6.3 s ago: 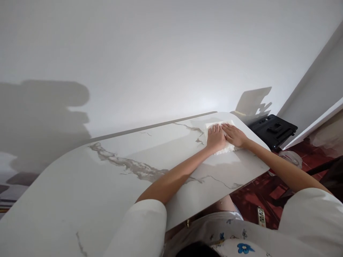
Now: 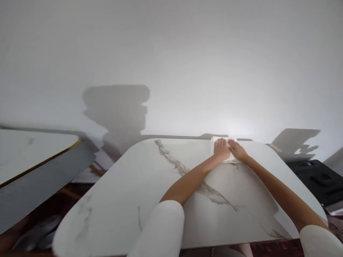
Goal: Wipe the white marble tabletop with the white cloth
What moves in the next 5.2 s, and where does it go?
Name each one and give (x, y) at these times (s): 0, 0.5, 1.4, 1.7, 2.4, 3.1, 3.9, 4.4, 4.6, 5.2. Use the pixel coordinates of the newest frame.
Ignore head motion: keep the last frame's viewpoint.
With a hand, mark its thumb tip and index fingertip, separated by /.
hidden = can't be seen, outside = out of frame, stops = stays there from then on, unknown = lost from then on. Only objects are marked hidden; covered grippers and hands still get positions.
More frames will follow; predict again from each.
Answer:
white cloth with scalloped edge: (224, 150) (160, 160) (111, 182) (86, 234) (153, 160) (175, 141) (151, 190) (163, 223) (180, 194) (178, 146)
left hand: (228, 144)/(227, 137) (160, 153)/(163, 150) (108, 178)/(119, 164) (87, 224)/(100, 199) (146, 151)/(152, 146) (172, 137)/(176, 134) (148, 183)/(156, 169) (162, 212)/(166, 188) (178, 186)/(179, 171) (178, 141)/(181, 137)
right hand: (231, 145)/(226, 140) (163, 154)/(163, 150) (107, 181)/(115, 165) (87, 228)/(94, 202) (152, 154)/(154, 145) (175, 138)/(175, 133) (151, 188)/(156, 172) (167, 219)/(165, 196) (182, 189)/(179, 175) (181, 142)/(179, 138)

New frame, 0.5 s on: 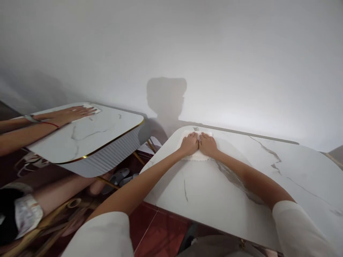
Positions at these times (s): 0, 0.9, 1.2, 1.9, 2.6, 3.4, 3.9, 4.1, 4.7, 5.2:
white cloth with scalloped edge: (197, 146) (163, 155) (151, 188) (191, 145) (209, 132) (191, 170) (201, 200) (214, 180) (212, 136) (228, 139)
left hand: (197, 140)/(199, 137) (161, 152)/(168, 143) (151, 181)/(157, 166) (187, 136)/(191, 132) (207, 127)/(211, 125) (189, 163)/(194, 153) (200, 191)/(203, 172) (213, 173)/(214, 160) (213, 131)/(214, 128) (228, 135)/(229, 131)
right hand: (200, 141)/(199, 137) (161, 154)/(166, 143) (152, 184)/(155, 167) (191, 139)/(193, 132) (209, 129)/(209, 124) (192, 168)/(195, 155) (205, 198)/(203, 178) (218, 177)/(214, 163) (215, 133)/(213, 129) (230, 137)/(230, 131)

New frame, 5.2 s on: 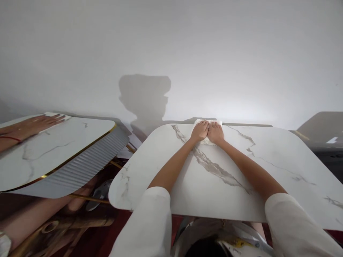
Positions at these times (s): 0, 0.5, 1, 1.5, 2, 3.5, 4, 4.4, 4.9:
white cloth with scalloped edge: (208, 131) (201, 158) (203, 197) (217, 162) (213, 140) (220, 131) (223, 166) (225, 205) (215, 148)
left hand: (207, 128)/(209, 123) (201, 153)/(202, 144) (202, 190)/(203, 170) (217, 157)/(216, 146) (214, 137)/(214, 131) (222, 128)/(222, 124) (223, 165)/(223, 152) (224, 199)/(226, 178) (216, 142)/(217, 136)
right hand: (209, 129)/(209, 124) (204, 156)/(203, 146) (208, 194)/(203, 175) (221, 159)/(216, 148) (217, 139)/(213, 132) (224, 128)/(222, 124) (227, 166)/(224, 154) (233, 201)/(228, 182) (219, 145)/(218, 137)

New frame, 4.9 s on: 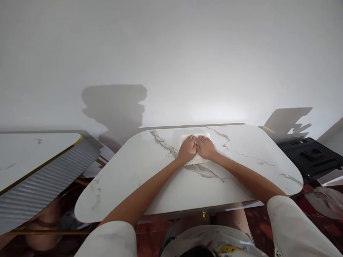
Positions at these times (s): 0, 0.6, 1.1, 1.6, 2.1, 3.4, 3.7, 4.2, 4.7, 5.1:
white cloth with scalloped edge: (195, 148) (209, 130) (208, 145) (207, 189) (229, 164) (233, 146) (235, 163) (263, 181) (236, 138) (237, 128)
left hand: (195, 143)/(196, 137) (208, 126)/(210, 126) (208, 142)/(209, 136) (209, 183)/(209, 167) (229, 160)/(228, 150) (235, 142)/(234, 136) (236, 162)/(236, 149) (265, 179)/(258, 160) (239, 135)/(238, 129) (241, 125)/(238, 121)
right hand: (198, 145)/(197, 138) (212, 126)/(209, 125) (211, 143)/(209, 136) (215, 183)/(208, 169) (232, 160)/(227, 150) (238, 143)/(234, 136) (241, 160)/(235, 150) (268, 173)/(258, 161) (241, 135)/(236, 130) (241, 125)/(237, 122)

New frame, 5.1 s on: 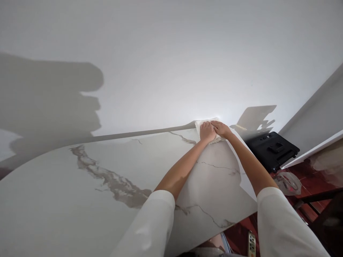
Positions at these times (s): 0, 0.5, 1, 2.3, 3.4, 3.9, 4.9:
white cloth with scalloped edge: (210, 130) (234, 139) (253, 175) outside (92, 153) (40, 211) (92, 199)
left hand: (213, 127)/(211, 122) (237, 137)/(235, 130) (258, 173)/(253, 159) outside (83, 146)/(95, 137) (27, 204)/(55, 180) (83, 191)/(92, 172)
right hand: (214, 127)/(209, 123) (238, 136)/(233, 130) (258, 171)/(250, 158) outside (83, 150)/(92, 139) (22, 213)/(47, 182) (86, 197)/(89, 176)

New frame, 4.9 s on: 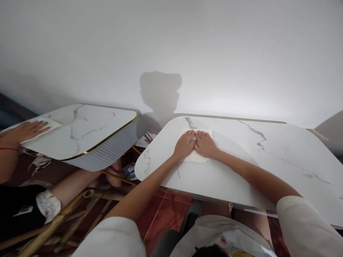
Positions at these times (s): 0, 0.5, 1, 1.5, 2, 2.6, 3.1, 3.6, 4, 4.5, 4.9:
white cloth with scalloped edge: (196, 146) (196, 124) (210, 122) (203, 139) (204, 177) (216, 132) (220, 123) (222, 134) (210, 166) (238, 175) (224, 141)
left hand: (194, 139)/(196, 131) (195, 118)/(197, 115) (209, 117)/(212, 116) (202, 132)/(206, 128) (202, 168)/(204, 156) (216, 128)/(217, 123) (220, 118)/(221, 118) (222, 129)/(224, 124) (209, 161)/(211, 149) (237, 171)/(236, 155) (223, 136)/(226, 130)
right hand: (195, 143)/(195, 133) (196, 121)/(196, 115) (210, 119)/(211, 114) (203, 137)/(206, 127) (205, 175)/(205, 158) (217, 132)/(215, 123) (221, 120)/(220, 114) (222, 132)/(223, 124) (212, 167)/(212, 151) (242, 170)/(235, 157) (226, 137)/(224, 130)

